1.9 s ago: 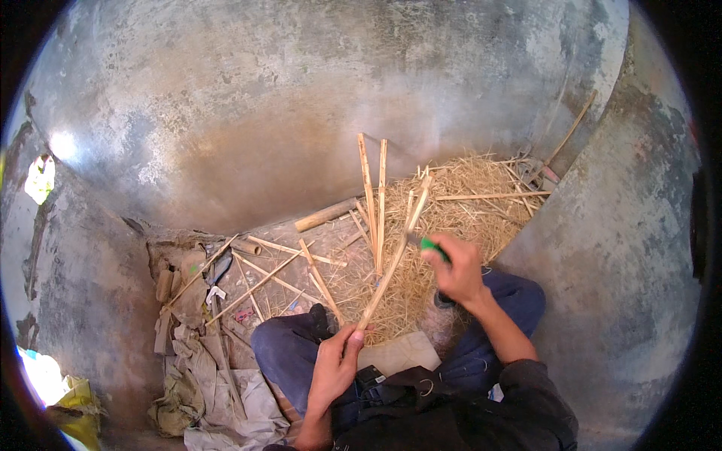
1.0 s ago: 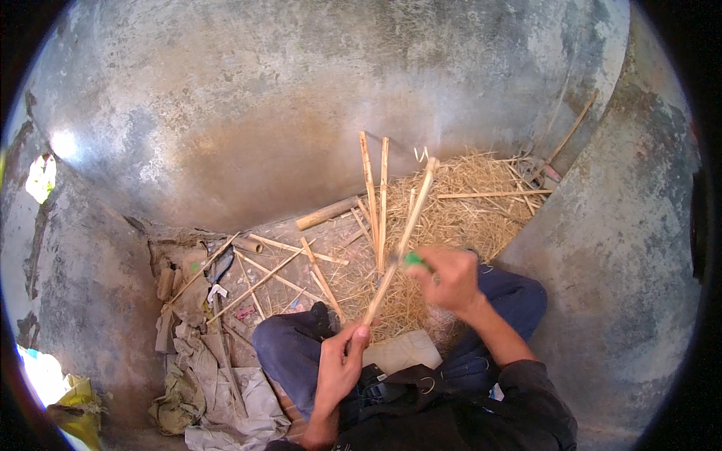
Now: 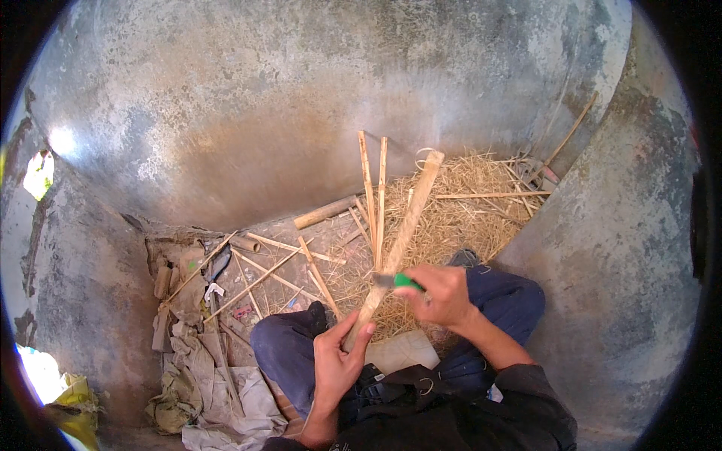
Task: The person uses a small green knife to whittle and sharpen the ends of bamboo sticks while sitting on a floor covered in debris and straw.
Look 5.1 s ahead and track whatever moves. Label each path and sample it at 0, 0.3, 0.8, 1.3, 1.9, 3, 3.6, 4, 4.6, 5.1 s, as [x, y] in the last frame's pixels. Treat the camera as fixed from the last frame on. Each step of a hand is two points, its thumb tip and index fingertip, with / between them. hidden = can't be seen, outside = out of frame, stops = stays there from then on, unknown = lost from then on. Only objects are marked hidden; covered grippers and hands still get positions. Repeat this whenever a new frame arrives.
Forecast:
green utility knife: [403, 282] [446, 223] [392, 300] [445, 214] [484, 225] [442, 238] [452, 227] [469, 219] [457, 227] [443, 232]
long split bamboo stick: [389, 268] [388, 297] [395, 255] [387, 299] [345, 298] [371, 320] [372, 313] [372, 319] [368, 316] [363, 321]
left hand: [371, 328]/[360, 315] [369, 343]/[365, 332] [370, 322]/[373, 309] [364, 348]/[372, 342] [336, 336]/[357, 340] [360, 351]/[353, 342] [357, 345]/[358, 340] [354, 345]/[364, 345] [359, 343]/[352, 335] [356, 343]/[349, 334]
right hand: [400, 285]/[408, 271] [437, 231]/[443, 226] [383, 310]/[395, 294] [436, 224]/[443, 217] [476, 226]/[468, 219] [438, 241]/[441, 222] [434, 226]/[431, 224] [451, 216]/[437, 228] [441, 221]/[442, 198] [432, 233]/[429, 213]

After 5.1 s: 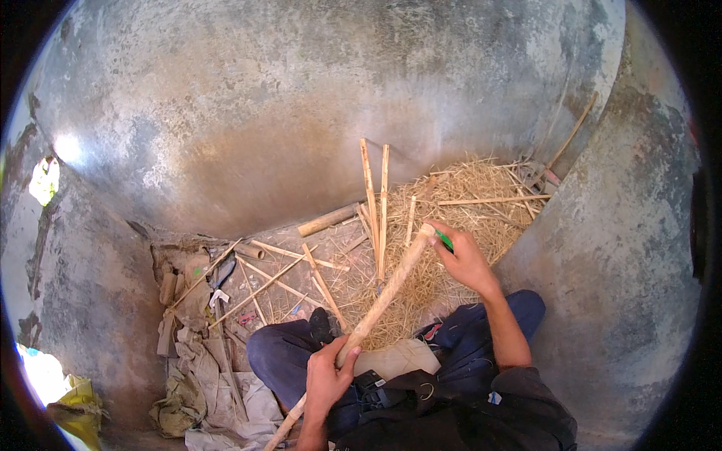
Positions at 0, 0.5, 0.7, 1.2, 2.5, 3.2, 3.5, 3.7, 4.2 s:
green utility knife: [443, 239] [446, 256] [449, 265] [448, 241] [396, 296] [444, 222] [444, 219] [455, 221] [404, 296]
long split bamboo stick: [364, 327] [362, 337] [353, 342] [358, 320] [394, 260] [384, 308] [382, 312] [377, 305] [387, 274]
left hand: [357, 349]/[351, 339] [353, 359]/[348, 347] [336, 365]/[334, 350] [338, 347]/[347, 342] [365, 317]/[381, 323] [360, 345]/[373, 352] [360, 343]/[378, 353] [355, 339]/[377, 350] [368, 330]/[377, 328]
right hand: [433, 240]/[429, 220] [450, 260]/[431, 238] [453, 269]/[431, 253] [439, 247]/[439, 222] [392, 304]/[400, 287] [437, 226]/[445, 220] [446, 222]/[439, 227] [454, 226]/[446, 227] [398, 308]/[406, 293]

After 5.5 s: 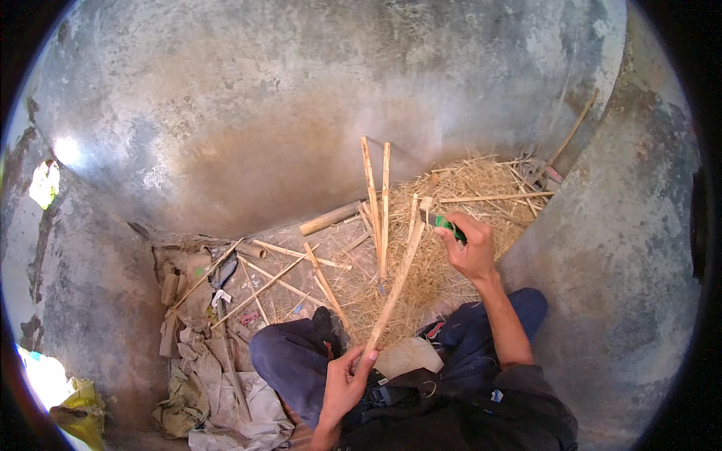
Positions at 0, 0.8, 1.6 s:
long split bamboo stick: [387, 309] [356, 312] [361, 317]
left hand: [374, 353]/[378, 349] [351, 339]/[341, 329] [357, 344]/[345, 333]
right hand: [436, 228]/[442, 221] [452, 217]/[442, 231] [421, 227]/[421, 208]

